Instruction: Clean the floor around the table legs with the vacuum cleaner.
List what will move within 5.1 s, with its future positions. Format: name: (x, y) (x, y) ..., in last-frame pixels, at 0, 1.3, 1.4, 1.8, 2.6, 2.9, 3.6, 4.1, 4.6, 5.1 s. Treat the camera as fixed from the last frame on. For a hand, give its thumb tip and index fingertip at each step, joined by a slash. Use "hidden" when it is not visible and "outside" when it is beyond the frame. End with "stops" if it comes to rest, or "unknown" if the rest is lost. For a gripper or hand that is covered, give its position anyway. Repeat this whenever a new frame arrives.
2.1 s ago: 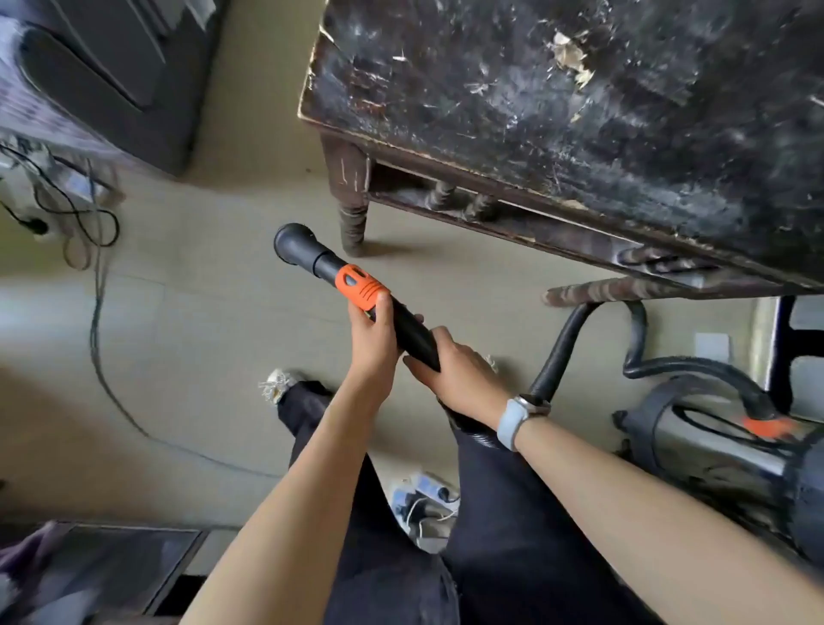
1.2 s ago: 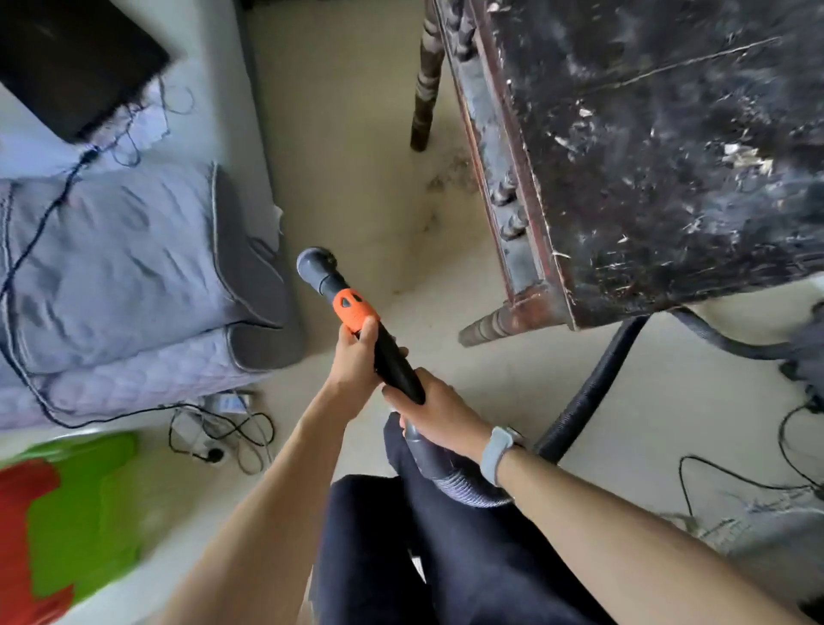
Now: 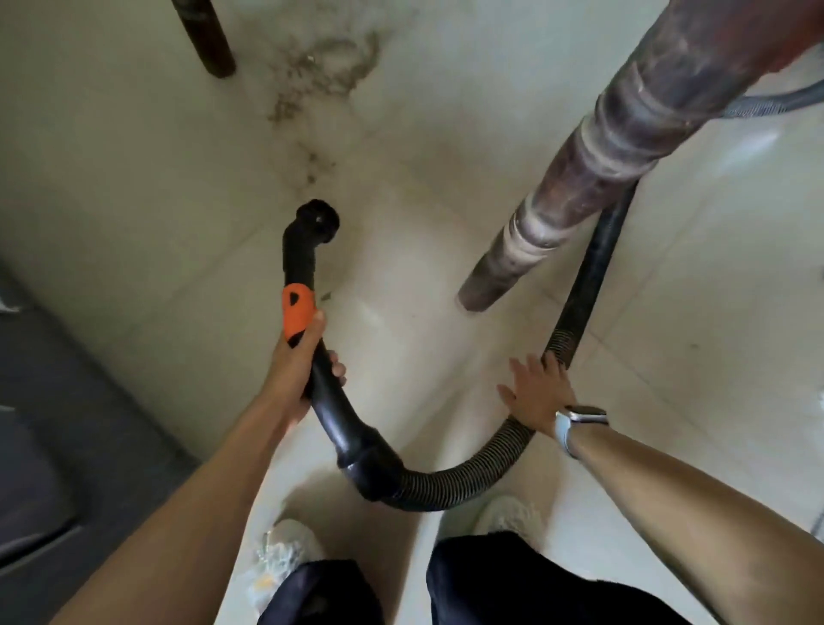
black vacuum hose with orange-collared handle and round nozzle: (299, 313) (374, 310) (379, 314) (381, 339) (391, 338) (374, 341) (371, 256) (388, 268) (444, 392) (469, 405)
left hand: (325, 311)/(320, 327) (374, 348)/(374, 316) (375, 353)/(377, 320) (374, 377)/(379, 344) (390, 378)/(381, 350) (386, 385)/(374, 364) (410, 309)/(403, 299) (328, 280)/(343, 287) (409, 350)/(407, 354) (430, 363)/(425, 367)
right hand: (500, 384)/(513, 355) (468, 426)/(475, 404) (466, 428)/(471, 406) (462, 430)/(459, 407) (397, 315)/(395, 322) (377, 314)/(375, 320) (347, 252)/(358, 247) (380, 285)/(386, 276) (422, 413)/(433, 382) (484, 441)/(496, 426)

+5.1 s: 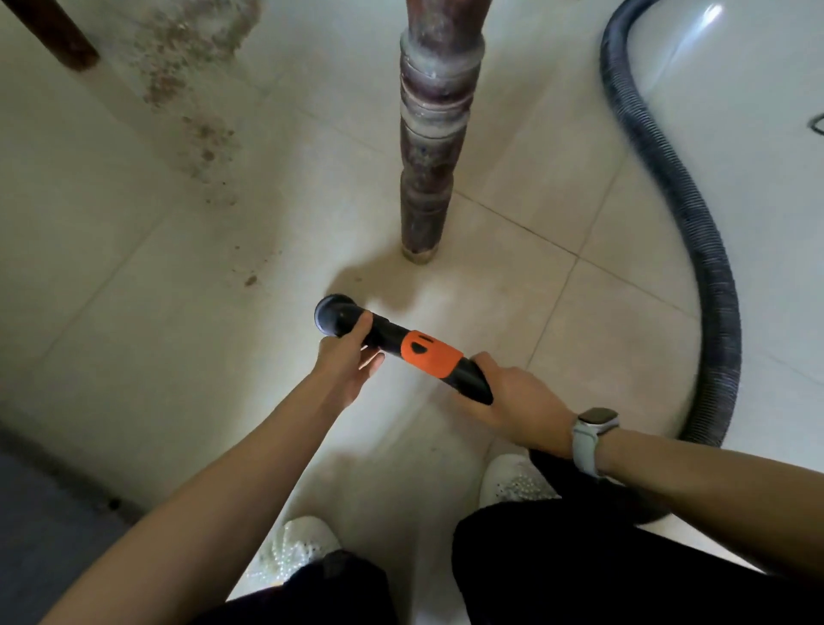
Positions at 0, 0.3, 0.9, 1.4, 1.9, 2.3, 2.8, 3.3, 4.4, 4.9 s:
black vacuum hose with orange-collared handle and round nozzle: (431, 354) (457, 327) (394, 318) (357, 307) (318, 345) (358, 276) (281, 331) (296, 316) (323, 301) (271, 235)
left hand: (375, 318)/(373, 326) (409, 309)/(379, 314) (318, 371)/(280, 340) (295, 383)/(266, 348) (272, 401)/(223, 369) (282, 391)/(225, 361) (285, 389)/(219, 359) (254, 400)/(211, 368) (290, 393)/(236, 351) (295, 391)/(234, 342)
right hand: (456, 390)/(468, 370) (478, 362)/(491, 349) (416, 352)/(433, 339) (380, 343)/(398, 330) (346, 369)/(363, 351) (375, 314)/(396, 303) (311, 366)/(324, 348) (330, 345)/(339, 329) (365, 348)/(378, 342) (300, 282)/(321, 282)

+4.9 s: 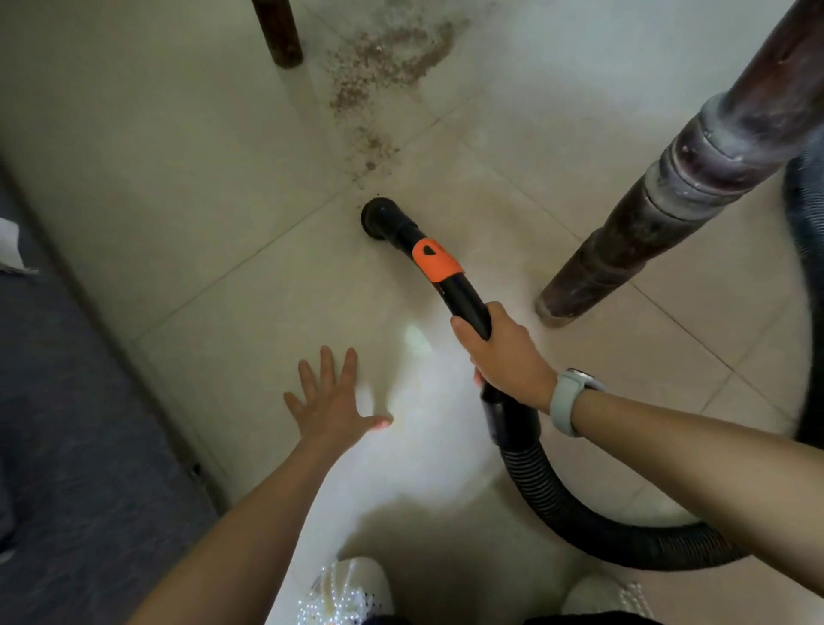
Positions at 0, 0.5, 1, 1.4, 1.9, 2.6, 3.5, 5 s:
black vacuum hose with orange-collared handle and round nozzle: (436, 262) (426, 258) (428, 222) (434, 166) (430, 139) (381, 187) (335, 184) (395, 126)
left hand: (391, 417)/(347, 347) (385, 412)/(348, 342) (374, 401)/(349, 340) (355, 331)/(328, 302) (344, 228)/(320, 211) (371, 196)/(348, 200) (362, 188)/(340, 189) (428, 158)/(409, 168)
right hand: (451, 318)/(466, 322) (443, 318)/(458, 322) (442, 277)/(459, 284) (444, 216)/(464, 232) (442, 181)/(461, 204) (395, 269)/(410, 266) (378, 321)/(398, 294) (392, 249)/(396, 248)

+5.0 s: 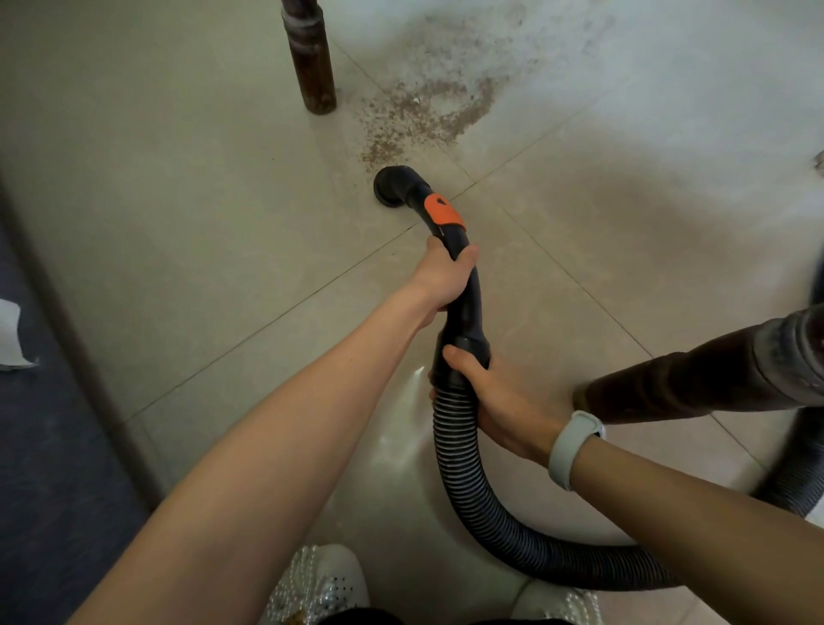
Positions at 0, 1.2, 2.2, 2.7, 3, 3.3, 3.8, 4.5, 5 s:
black vacuum hose with orange-collared handle and round nozzle: (443, 213) (245, 165) (312, 204) (381, 265) (402, 283) (411, 304) (424, 310) (356, 198) (350, 160)
left hand: (475, 245)/(449, 246) (257, 186)/(285, 209) (318, 243)/(323, 241) (393, 319)/(375, 327) (417, 342)/(399, 354) (422, 367)/(408, 376) (434, 372)/(418, 383) (373, 307)/(367, 327) (349, 273)/(367, 305)
right hand: (434, 350)/(437, 347) (296, 341)/(318, 332) (364, 363)/(360, 367) (367, 257)/(375, 269) (389, 277)/(392, 287) (395, 298)/(398, 310) (413, 304)/(415, 313) (340, 242)/(347, 250) (337, 194)/(342, 215)

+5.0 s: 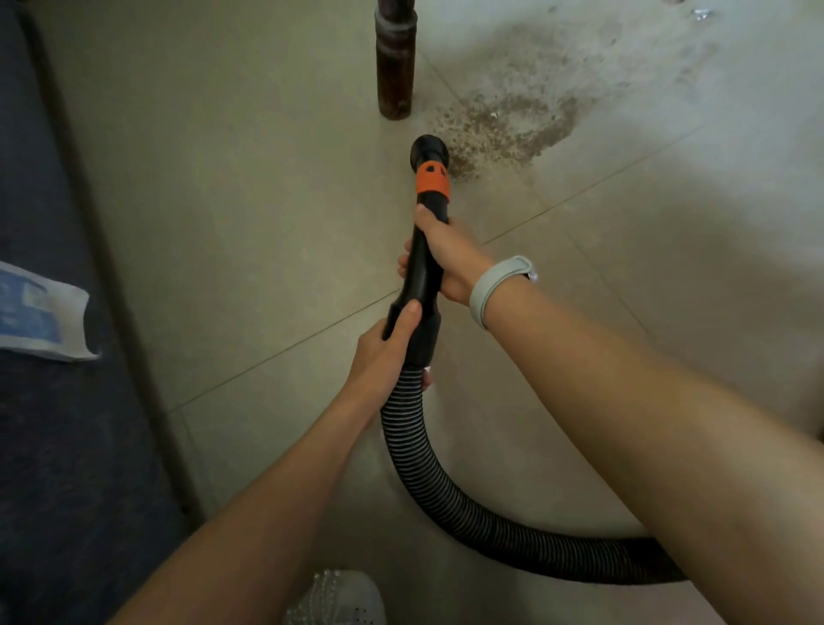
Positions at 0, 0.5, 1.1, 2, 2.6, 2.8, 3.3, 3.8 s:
black vacuum hose with orange-collared handle and round nozzle: (433, 180) (438, 157) (424, 150) (415, 106) (427, 128) (428, 137) (428, 169) (448, 185)
left hand: (416, 299)/(425, 331) (422, 274)/(443, 312) (403, 257)/(414, 302) (409, 213)/(409, 243) (405, 246)/(402, 265) (398, 259)/(398, 276) (409, 263)/(399, 301) (418, 281)/(413, 317)
right hand: (411, 212)/(412, 235) (419, 196)/(422, 224) (393, 192)/(395, 222) (394, 146)/(397, 171) (400, 170)/(400, 196) (398, 179)/(402, 199) (408, 193)/(399, 219) (424, 210)/(417, 232)

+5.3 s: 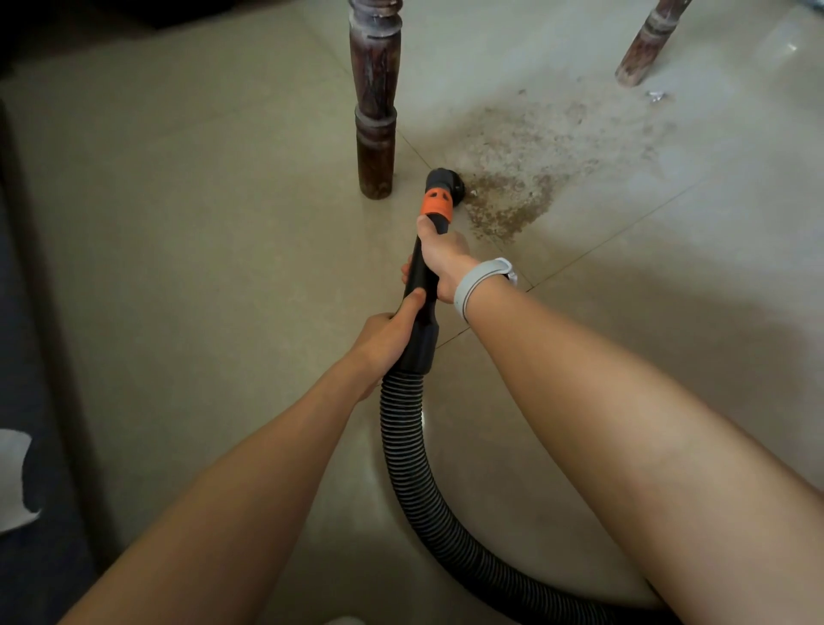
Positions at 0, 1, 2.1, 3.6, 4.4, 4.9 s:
black vacuum hose with orange-collared handle and round nozzle: (438, 205) (494, 287) (446, 202) (513, 249) (466, 196) (434, 192)
left hand: (421, 287)/(426, 324) (441, 379)/(434, 414) (428, 289)/(433, 325) (476, 332)/(470, 367) (447, 278)/(447, 315) (434, 285)/(417, 305)
right hand: (417, 218)/(419, 246) (464, 305)/(457, 327) (428, 222)/(427, 245) (489, 266)/(485, 288) (448, 214)/(447, 238) (437, 208)/(421, 239)

